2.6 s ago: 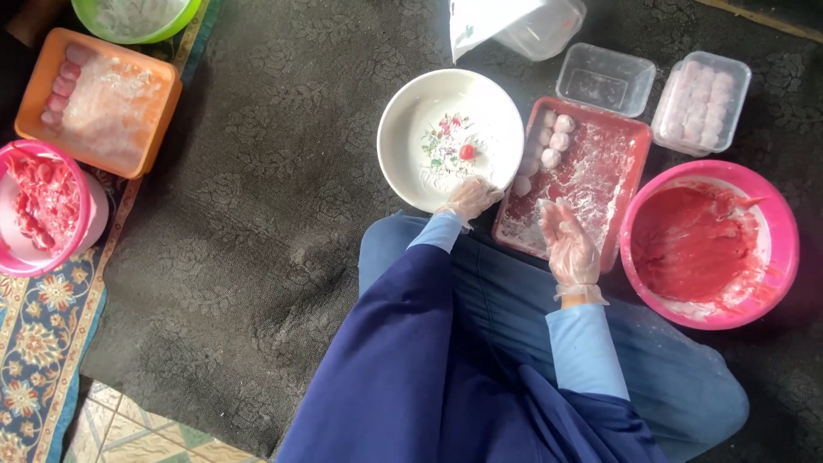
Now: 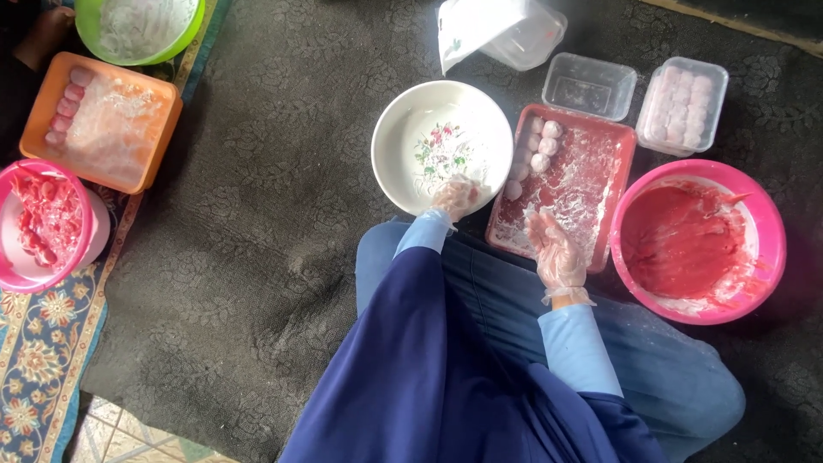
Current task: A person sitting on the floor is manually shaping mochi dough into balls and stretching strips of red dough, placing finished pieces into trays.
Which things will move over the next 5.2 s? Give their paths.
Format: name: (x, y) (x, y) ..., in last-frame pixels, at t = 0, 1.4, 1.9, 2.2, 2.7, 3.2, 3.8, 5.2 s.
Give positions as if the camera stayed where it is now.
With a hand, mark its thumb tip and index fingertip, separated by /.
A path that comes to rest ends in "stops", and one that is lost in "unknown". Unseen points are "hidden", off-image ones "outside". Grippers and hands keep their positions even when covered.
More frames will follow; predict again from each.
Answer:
left hand: (472, 192)/(472, 184) (468, 178)/(461, 181) (470, 196)/(463, 197) (460, 181)/(454, 181) (456, 173)/(451, 179) (452, 165)/(447, 168) (471, 178)/(464, 175) (469, 190)/(475, 185)

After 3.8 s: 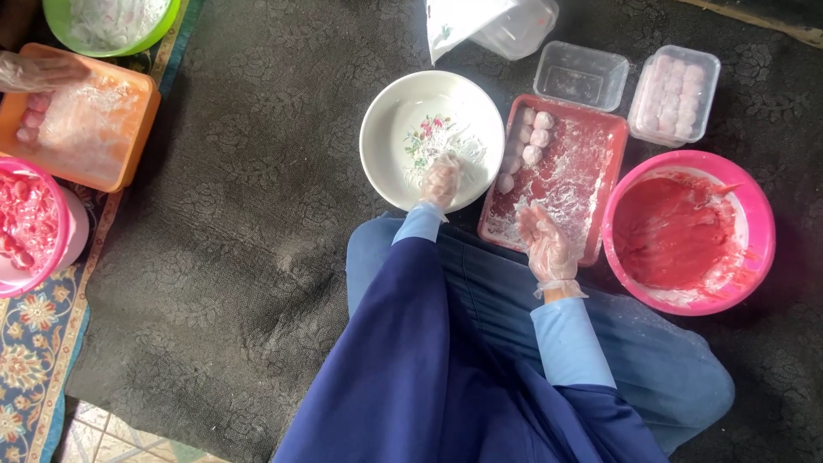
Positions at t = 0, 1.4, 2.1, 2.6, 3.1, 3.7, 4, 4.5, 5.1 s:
round mochi ball: hidden (468, 182) (469, 184) (465, 192) (471, 182) (461, 184) (448, 173) (450, 186) (460, 170)
left hand: (463, 170)/(456, 168) (461, 183)/(467, 177) (467, 180)/(464, 179) (450, 199)/(449, 195) (471, 194)/(472, 184) (447, 196)/(449, 190) (444, 186)/(442, 172) (437, 172)/(435, 167) (424, 171)/(425, 161)
right hand: (541, 223)/(536, 204) (543, 223)/(539, 204) (544, 224)/(541, 205) (546, 224)/(542, 205) (545, 224)/(541, 207) (544, 220)/(540, 203) (542, 219)/(539, 201) (462, 184)/(454, 172) (460, 173)/(462, 157)

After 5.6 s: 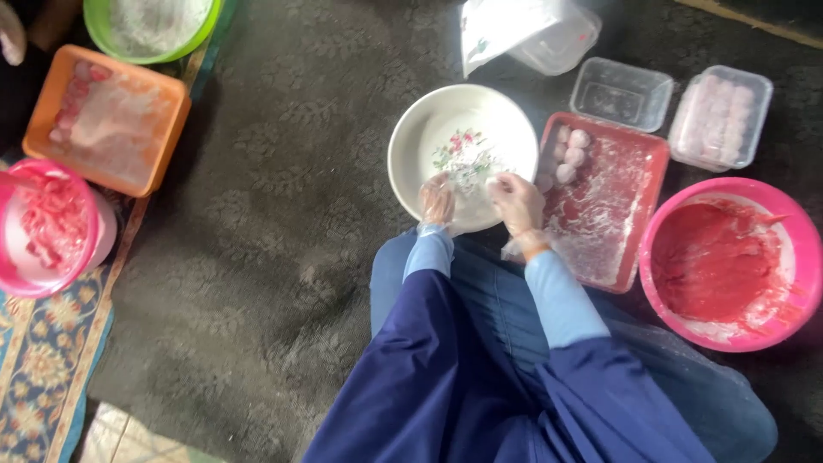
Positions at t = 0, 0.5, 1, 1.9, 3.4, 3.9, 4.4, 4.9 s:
round mochi ball: (494, 184) (562, 190) stops
left hand: (448, 185)/(449, 174) (451, 182)/(450, 171) (451, 180)/(449, 171) (444, 191)/(445, 178) (501, 273)/(484, 238) (606, 305)/(607, 274) (650, 280)/(662, 265) (665, 281)/(673, 265)
right hand: (490, 185)/(494, 180) (559, 190)/(567, 184) (556, 190)/(564, 186) (570, 183)/(579, 185) (708, 302)/(702, 288) (695, 312)/(700, 290) (716, 303)/(712, 300) (697, 292)/(702, 280)

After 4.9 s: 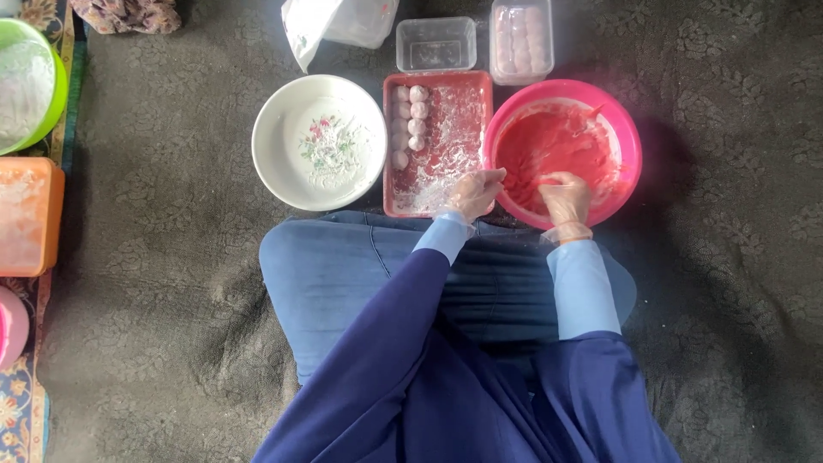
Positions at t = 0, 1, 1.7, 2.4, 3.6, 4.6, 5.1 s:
small piece of red dough: hidden hidden hidden hidden (582, 177) (466, 191) (410, 200)
left hand: (500, 183)/(505, 170) (503, 181)/(504, 166) (499, 182)/(503, 166) (501, 180)/(505, 167) (500, 185)/(503, 171) (452, 182)/(462, 178) (415, 201)/(417, 188)
right hand: (540, 189)/(541, 178) (573, 171)/(573, 159) (563, 187)/(559, 179) (561, 194)/(563, 183) (574, 175)/(571, 167) (475, 198)/(490, 173) (404, 220)/(421, 183)

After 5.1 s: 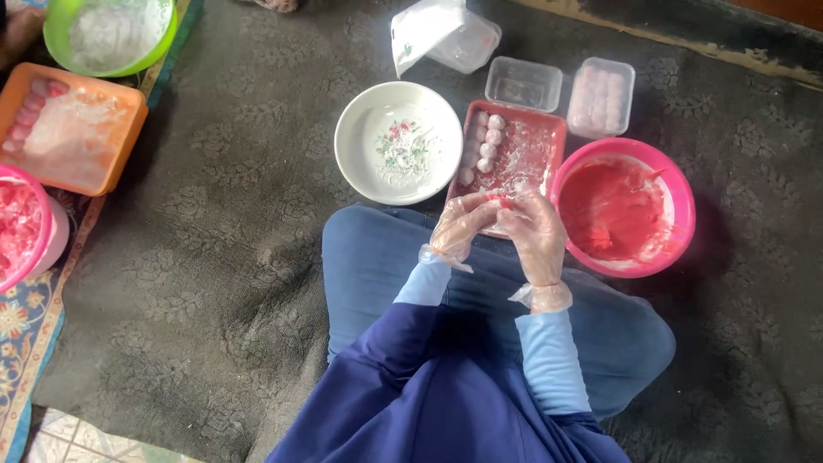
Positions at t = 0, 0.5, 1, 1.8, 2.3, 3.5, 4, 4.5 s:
small piece of red dough: (500, 202) (514, 203) (523, 209) (526, 202) (513, 206) (525, 209) (526, 206) (502, 193)
left hand: (505, 204)/(505, 194) (515, 208)/(509, 187) (512, 205)/(508, 197) (524, 203)/(517, 196) (515, 204)/(507, 199) (500, 203)/(498, 200) (497, 200)/(497, 198) (508, 195)/(508, 186)
right hand: (494, 218)/(517, 189) (504, 205)/(510, 196) (530, 209)/(537, 205) (532, 207)/(538, 194) (529, 210)/(542, 182) (547, 213)/(558, 205) (550, 206)/(558, 198) (516, 207)/(520, 182)

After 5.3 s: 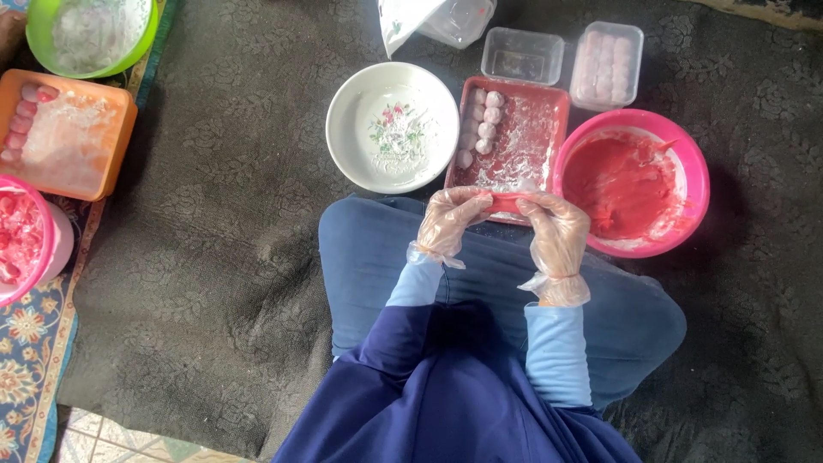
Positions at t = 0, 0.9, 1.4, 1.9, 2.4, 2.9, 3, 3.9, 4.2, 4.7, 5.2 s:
small piece of red dough: (507, 202) (515, 199) (494, 185) (493, 201) (508, 200) (512, 199) (511, 198) (501, 203) (499, 205) (515, 204) (518, 201)
left hand: (488, 199)/(487, 194) (491, 194)/(488, 187) (495, 186)/(496, 177) (500, 204)/(494, 192) (493, 197)/(489, 193) (487, 193)/(483, 191) (486, 192)/(481, 190) (503, 201)/(506, 193) (503, 203)/(502, 196) (500, 200)/(496, 198) (488, 195)/(485, 193)
right hand: (515, 204)/(521, 198) (540, 196)/(544, 191) (502, 206)/(506, 177) (481, 212)/(489, 197) (524, 203)/(533, 196) (536, 204)/(547, 189) (537, 201)/(549, 188) (485, 211)/(497, 177) (493, 213)/(494, 199) (532, 206)/(537, 197) (546, 205)/(554, 194)

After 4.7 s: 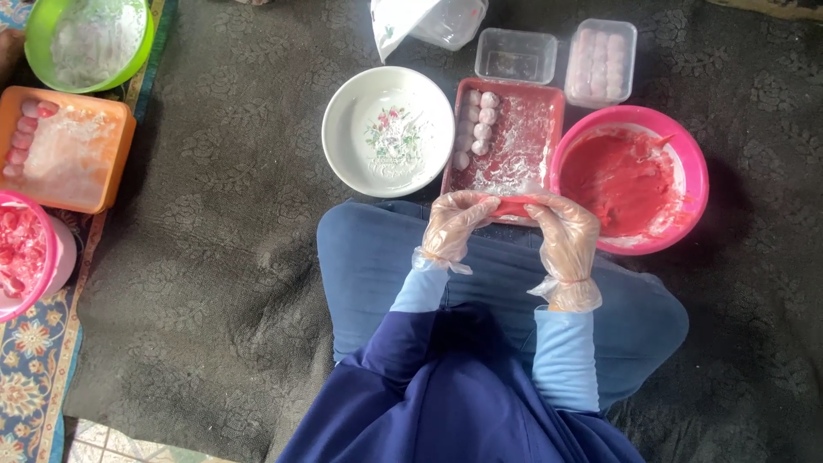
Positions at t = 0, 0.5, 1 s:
right hand: (528, 207)/(534, 198) (543, 205)/(550, 194) (523, 201)/(522, 178)

